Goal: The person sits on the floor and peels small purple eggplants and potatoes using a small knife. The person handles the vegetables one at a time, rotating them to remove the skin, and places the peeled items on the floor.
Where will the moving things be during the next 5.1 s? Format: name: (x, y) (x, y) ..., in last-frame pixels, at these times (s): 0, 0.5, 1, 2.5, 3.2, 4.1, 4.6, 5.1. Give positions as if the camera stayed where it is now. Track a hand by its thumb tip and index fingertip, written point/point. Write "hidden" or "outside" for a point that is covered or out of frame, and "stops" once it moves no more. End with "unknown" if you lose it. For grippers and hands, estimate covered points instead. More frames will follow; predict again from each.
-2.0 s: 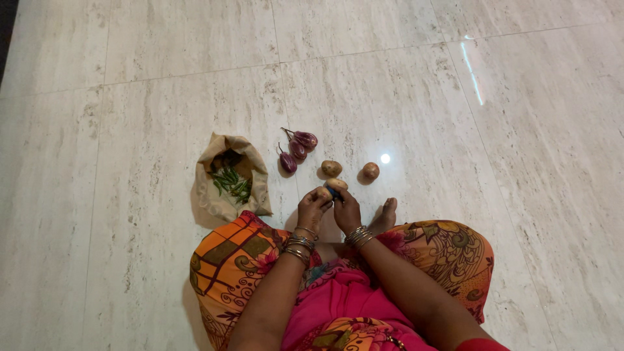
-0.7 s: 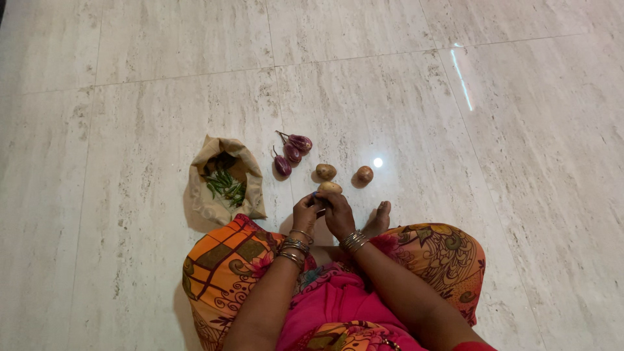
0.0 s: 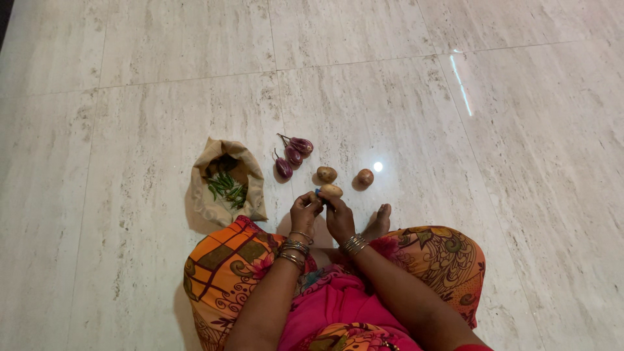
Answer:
small potato: (317, 202) (325, 203) (318, 202) (326, 200) (329, 198) (328, 195) (319, 191) (333, 201)
small blue cloth: (321, 195) (331, 196) (323, 197) (335, 195) (335, 194) (335, 193) (326, 193) (336, 194)
left hand: (318, 199)/(315, 193) (326, 203)/(324, 197) (320, 199)/(314, 194) (326, 201)/(322, 193) (330, 201)/(329, 192) (331, 198)/(332, 191) (320, 194)/(317, 186) (334, 204)/(333, 193)
right hand: (328, 204)/(322, 193) (334, 202)/(326, 190) (330, 203)/(324, 192) (338, 199)/(331, 187) (340, 197)/(331, 188) (338, 196)/(331, 183) (332, 203)/(326, 188) (343, 199)/(335, 187)

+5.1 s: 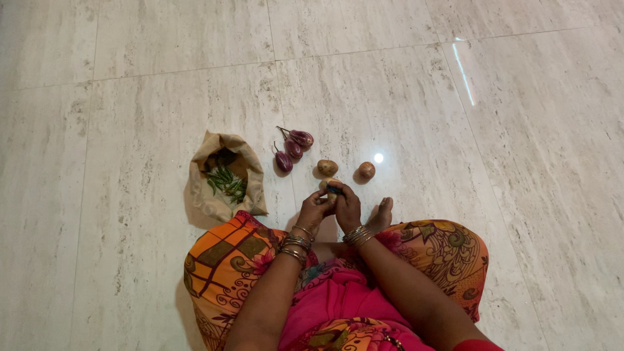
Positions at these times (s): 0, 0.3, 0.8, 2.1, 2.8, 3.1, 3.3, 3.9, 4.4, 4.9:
small potato: (331, 197) (325, 192) (327, 200) (326, 197) (325, 196) (327, 197) (322, 194) (328, 196) (318, 193) (326, 194)
left hand: (332, 200)/(331, 189) (327, 194)/(324, 184) (327, 198)/(330, 190) (326, 198)/(321, 190) (326, 198)/(326, 191) (325, 198)/(323, 190) (323, 195)/(323, 189) (328, 199)/(326, 189) (323, 195)/(318, 186) (328, 195)/(323, 189)
right hand: (341, 195)/(332, 183) (338, 197)/(332, 183) (336, 197)/(329, 185) (336, 196)/(331, 186) (333, 198)/(325, 187) (335, 197)/(330, 185) (333, 200)/(327, 188) (337, 195)/(330, 183) (329, 204)/(322, 191) (334, 198)/(330, 185)

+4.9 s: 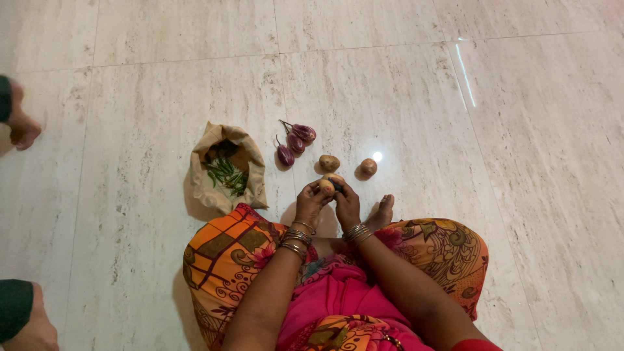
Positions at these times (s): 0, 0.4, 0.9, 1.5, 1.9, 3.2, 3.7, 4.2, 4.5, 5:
small blue cloth: (337, 186) (329, 191) (336, 184) (334, 185) (333, 190) (326, 189) (334, 183) (328, 184) (331, 183) (323, 191)
right hand: (335, 191)/(331, 178) (331, 194)/(326, 183) (340, 191)/(334, 179) (337, 191)/(332, 179) (334, 192)/(330, 180) (331, 195)/(326, 182) (337, 187)/(332, 177) (333, 190)/(329, 178) (336, 188)/(331, 177) (327, 197)/(321, 185)

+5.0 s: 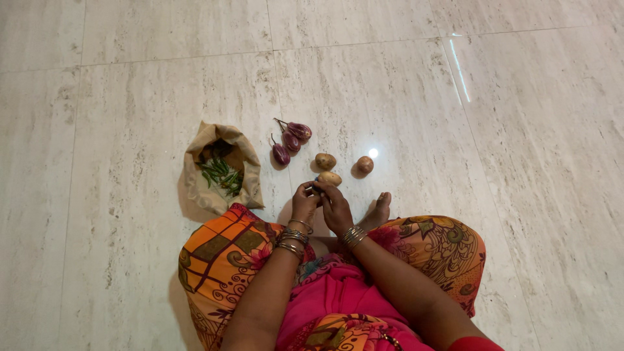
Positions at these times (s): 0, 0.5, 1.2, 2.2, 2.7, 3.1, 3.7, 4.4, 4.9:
small blue cloth: (319, 188) (326, 183) (328, 185) (331, 182) (326, 186) (327, 185) (321, 189) (330, 182) (326, 183)
left hand: (321, 193)/(315, 183) (328, 195)/(322, 187) (326, 193)/(322, 184) (328, 188)/(331, 183) (323, 190)/(320, 176) (327, 198)/(325, 181) (321, 189)/(319, 179) (323, 189)/(319, 181) (327, 193)/(328, 185)
right hand: (323, 194)/(317, 183) (334, 184)/(327, 177) (331, 189)/(325, 181) (334, 188)/(326, 179) (327, 191)/(323, 181) (330, 187)/(325, 177) (325, 194)/(320, 182) (332, 186)/(328, 178) (331, 187)/(324, 177)

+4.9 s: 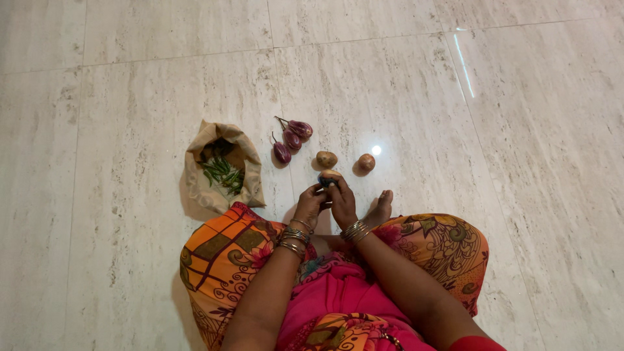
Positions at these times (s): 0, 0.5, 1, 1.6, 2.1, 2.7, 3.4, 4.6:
left hand: (328, 191)/(329, 183) (323, 187)/(321, 178) (328, 192)/(329, 183) (324, 186)/(319, 177) (329, 190)/(327, 181) (324, 188)/(319, 173) (321, 186)/(317, 173) (321, 187)/(322, 176)

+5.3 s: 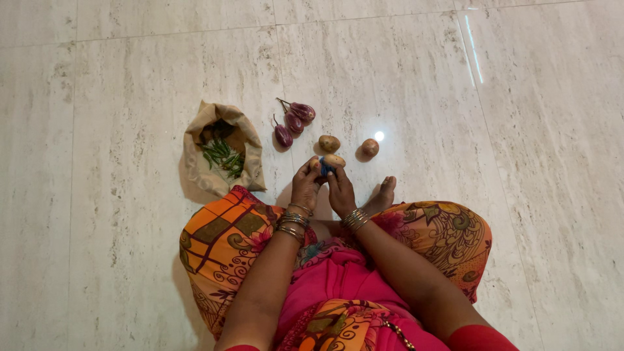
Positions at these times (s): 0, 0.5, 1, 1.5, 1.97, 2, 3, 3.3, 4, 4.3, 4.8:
small potato: (316, 166) (322, 170) (324, 168) (326, 170) (321, 168) (321, 168) (321, 167) (329, 172) (327, 170) (330, 174) (313, 165)
small blue cloth: (326, 167) (329, 165) (335, 166) (333, 169) (330, 167) (330, 167) (327, 166) (337, 166) (333, 168) (338, 168) (355, 161)
left hand: (317, 164)/(319, 157) (325, 168)/(322, 162) (324, 172)/(323, 163) (330, 178)/(327, 164) (327, 173)/(323, 161) (327, 172)/(322, 161) (327, 173)/(323, 160) (332, 179)/(328, 162) (332, 177)/(327, 164) (333, 178)/(329, 166) (319, 166)/(310, 156)
right hand: (330, 173)/(329, 163) (331, 171)/(329, 159) (336, 172)/(333, 161) (337, 172)/(334, 161) (333, 173)/(330, 161) (332, 173)/(329, 161) (330, 175)/(327, 161) (340, 169)/(335, 160) (336, 173)/(332, 160) (344, 173)/(338, 165) (361, 164)/(358, 156)

